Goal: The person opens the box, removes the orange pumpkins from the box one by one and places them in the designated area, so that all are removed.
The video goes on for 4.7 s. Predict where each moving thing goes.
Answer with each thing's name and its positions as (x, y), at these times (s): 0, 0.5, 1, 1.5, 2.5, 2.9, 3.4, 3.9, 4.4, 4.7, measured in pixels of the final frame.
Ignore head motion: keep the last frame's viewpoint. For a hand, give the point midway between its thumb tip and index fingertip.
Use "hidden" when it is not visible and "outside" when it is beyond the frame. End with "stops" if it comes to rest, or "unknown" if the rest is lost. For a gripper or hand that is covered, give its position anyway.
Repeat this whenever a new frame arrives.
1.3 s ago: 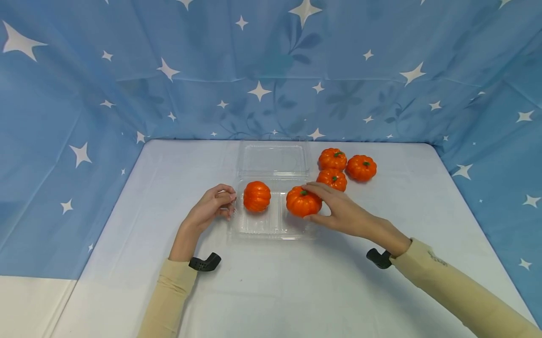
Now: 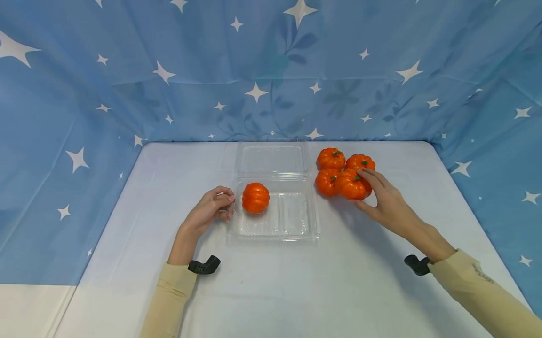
right hand: (361, 189) (370, 191) (368, 193) (366, 192) (330, 179) (310, 179) (276, 183) (262, 192) (259, 195) (257, 196)

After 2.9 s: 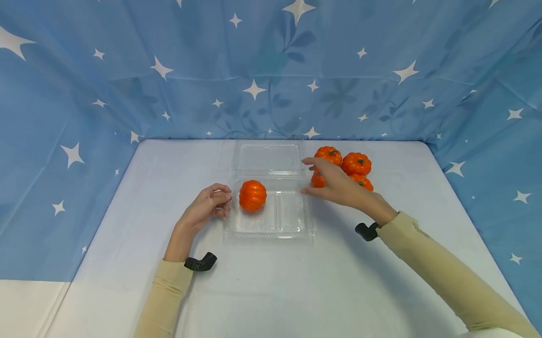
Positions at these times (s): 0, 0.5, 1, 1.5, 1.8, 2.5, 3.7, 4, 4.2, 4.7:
small orange pumpkin: (252, 196) (252, 196) (252, 196) (250, 197) (250, 197) (262, 192) (281, 195) (292, 194) (302, 196) (325, 194)
right hand: (307, 177) (274, 181) (259, 189) (256, 193) (255, 194) (259, 191) (277, 195) (290, 196) (300, 198) (323, 196)

